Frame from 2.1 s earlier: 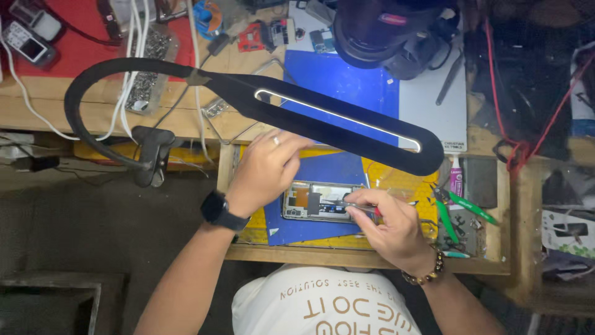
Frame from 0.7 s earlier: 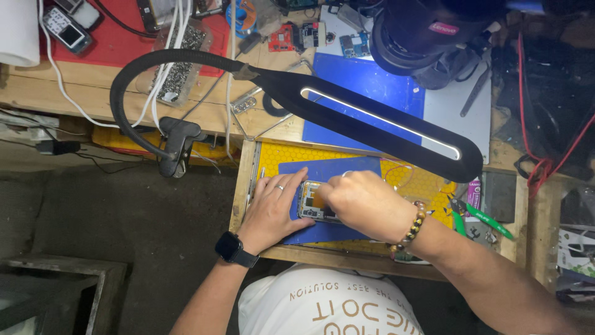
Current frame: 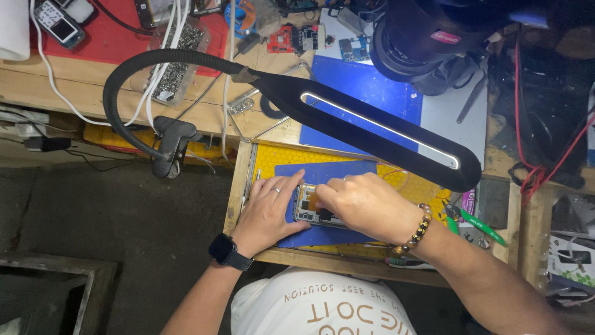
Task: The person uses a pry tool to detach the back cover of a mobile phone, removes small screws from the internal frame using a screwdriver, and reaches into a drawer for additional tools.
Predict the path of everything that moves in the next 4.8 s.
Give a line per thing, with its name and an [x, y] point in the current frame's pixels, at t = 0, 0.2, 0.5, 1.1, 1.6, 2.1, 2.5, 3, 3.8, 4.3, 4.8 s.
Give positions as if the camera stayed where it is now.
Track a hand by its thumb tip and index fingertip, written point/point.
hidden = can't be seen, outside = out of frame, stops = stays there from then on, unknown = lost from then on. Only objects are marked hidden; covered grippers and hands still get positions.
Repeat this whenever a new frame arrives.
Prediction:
small red-capped screwdriver: hidden hidden hidden hidden [354, 202] [370, 211] [374, 215] [430, 213] [403, 198] stops
white and green card package: [573, 261] [573, 261] [573, 261] [573, 261] [573, 261] [573, 261] [573, 261] [573, 261] [573, 261] [573, 261] outside
left hand: [306, 227]/[301, 171] [307, 227]/[302, 171] [307, 227]/[303, 172] [307, 227]/[303, 173] [317, 210]/[316, 194] [323, 200]/[317, 201] [329, 198]/[322, 201] [363, 156]/[366, 145] [423, 137]/[429, 133] [427, 132]/[433, 129] [411, 139]/[420, 133]
right hand: [326, 208]/[326, 202] [326, 207]/[331, 201] [332, 209]/[330, 204] [332, 212]/[333, 202] [353, 209]/[353, 201] [370, 215]/[372, 209] [375, 217]/[375, 210] [432, 212]/[438, 206] [435, 215]/[435, 210] outside/[590, 276] outside

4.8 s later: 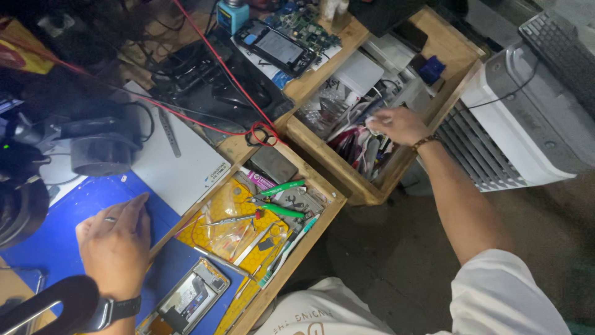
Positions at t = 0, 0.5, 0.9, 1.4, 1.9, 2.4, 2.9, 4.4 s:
clear plastic tub of cables and tools: [364, 147] [364, 147] [364, 147] [373, 138] [382, 115] [386, 93] [399, 100] [402, 96]
small blue booklet: hidden [370, 122] [379, 120] [379, 129] [383, 97] [393, 67] [405, 77] [412, 72]
white and green card package: [370, 119] [354, 117] [362, 116] [360, 122] hidden hidden hidden hidden
white paper receipt: hidden hidden hidden hidden hidden [381, 52] [381, 52] [349, 108]
left hand: [143, 212]/[143, 202] [143, 211]/[143, 202] [143, 208]/[144, 198] [144, 201]/[151, 183] [297, 195]/[305, 183] [373, 157]/[371, 160] [368, 133]/[364, 133] [365, 138]/[358, 138]
right hand: [362, 123]/[370, 117] [352, 154]/[357, 132] [367, 140]/[370, 133] [392, 116]/[394, 117] [410, 93]/[403, 92] [420, 73]/[416, 66] [434, 77]/[429, 70] [439, 73]/[437, 70]

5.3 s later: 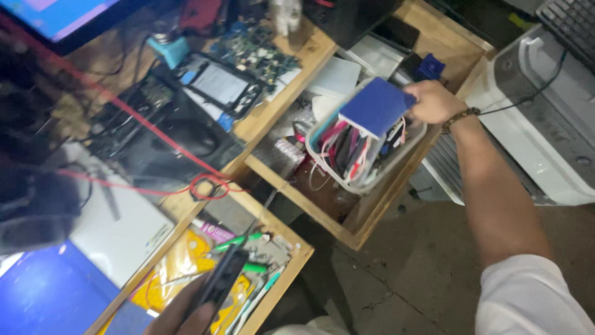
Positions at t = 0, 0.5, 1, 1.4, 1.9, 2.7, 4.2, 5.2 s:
dark electric rotary tool with thin metal rod: [223, 277] outside outside outside outside outside outside outside
clear plastic tub of cables and tools: [365, 138] [359, 164] [355, 149] stops
small blue booklet: [377, 108] [353, 146] [349, 149] stops
left hand: [206, 304]/[208, 275] outside outside outside outside outside outside outside
right hand: [403, 109]/[396, 104] [366, 144]/[357, 135] [342, 175]/[340, 159] outside outside outside outside outside

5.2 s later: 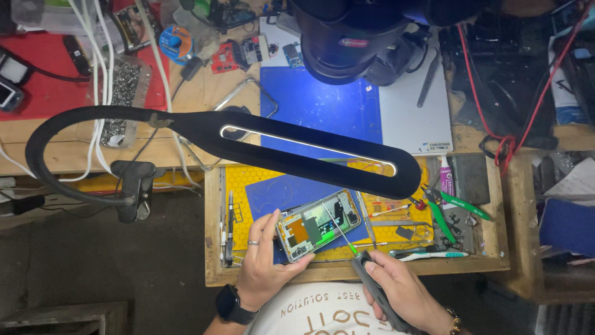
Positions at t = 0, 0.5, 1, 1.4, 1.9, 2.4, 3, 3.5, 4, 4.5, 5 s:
dark electric rotary tool with thin metal rod: [376, 288] [376, 290] [377, 284] [380, 275] [379, 276] [380, 276] [387, 277] [392, 284] [388, 281] [387, 280] [382, 269]
right hand: [369, 265]/[361, 274] [367, 268]/[360, 276] [371, 259]/[361, 268] [374, 251]/[366, 262] [372, 250]/[363, 258] [371, 248]/[365, 259] [378, 250]/[373, 263] [386, 262]/[379, 272] [379, 257]/[374, 266] [381, 255]/[374, 264] [373, 243]/[369, 254]

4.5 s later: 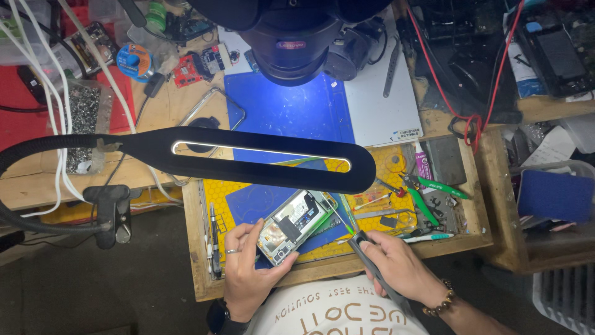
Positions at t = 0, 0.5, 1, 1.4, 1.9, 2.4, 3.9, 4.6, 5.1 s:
opened smartphone: [295, 227] [295, 227] [296, 226] [295, 225] [294, 223] [294, 224] [297, 218] [294, 213] [288, 212]
dark electric rotary tool with thin metal rod: [375, 268] [369, 258] [369, 259] [368, 260] [369, 264] [370, 264] [375, 260] [377, 260] [345, 268]
left hand: [293, 255]/[261, 222] [293, 256]/[262, 222] [293, 256]/[261, 222] [294, 255]/[261, 221] [293, 256]/[259, 221] [293, 256]/[259, 221] [290, 252]/[250, 220] [286, 245]/[242, 209] [280, 244]/[241, 207]
right hand: [366, 245]/[361, 254] [357, 234]/[355, 245] [358, 235]/[359, 249] [357, 237]/[354, 248] [358, 242]/[352, 249] [360, 242]/[353, 247] [371, 238]/[359, 243] [372, 238]/[364, 247] [332, 249]/[323, 250]

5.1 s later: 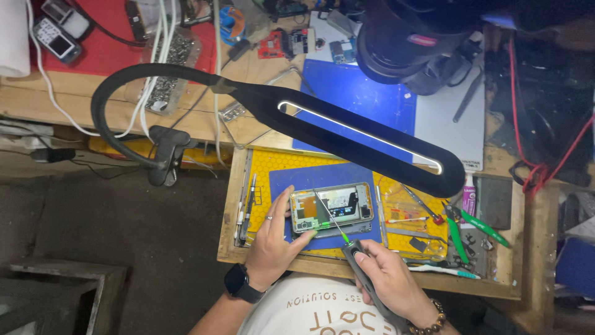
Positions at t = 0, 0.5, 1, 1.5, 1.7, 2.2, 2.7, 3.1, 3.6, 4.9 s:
opened smartphone: [331, 207] [327, 205] [328, 206] [327, 207] [328, 208] [326, 201] [329, 207] [324, 241] [327, 236] [325, 236]
dark electric rotary tool with thin metal rod: [367, 277] [359, 273] [355, 273] [355, 274] [372, 274] [406, 284] [408, 285] [398, 287] [388, 281] [384, 278]
left hand: [313, 234]/[288, 188] [308, 231]/[283, 186] [310, 231]/[282, 186] [308, 233]/[279, 184] [307, 234]/[285, 186] [299, 212]/[298, 166] [304, 182]/[310, 176] [325, 205]/[325, 195] [330, 244]/[317, 202] [324, 243]/[320, 202]
right hand: [359, 255]/[348, 254] [349, 254]/[340, 249] [342, 257]/[335, 251] [343, 260]/[337, 253] [367, 254]/[355, 248] [404, 264]/[388, 262] [412, 269]/[392, 262] [395, 273]/[385, 262] [380, 268]/[376, 252] [370, 270]/[370, 254]

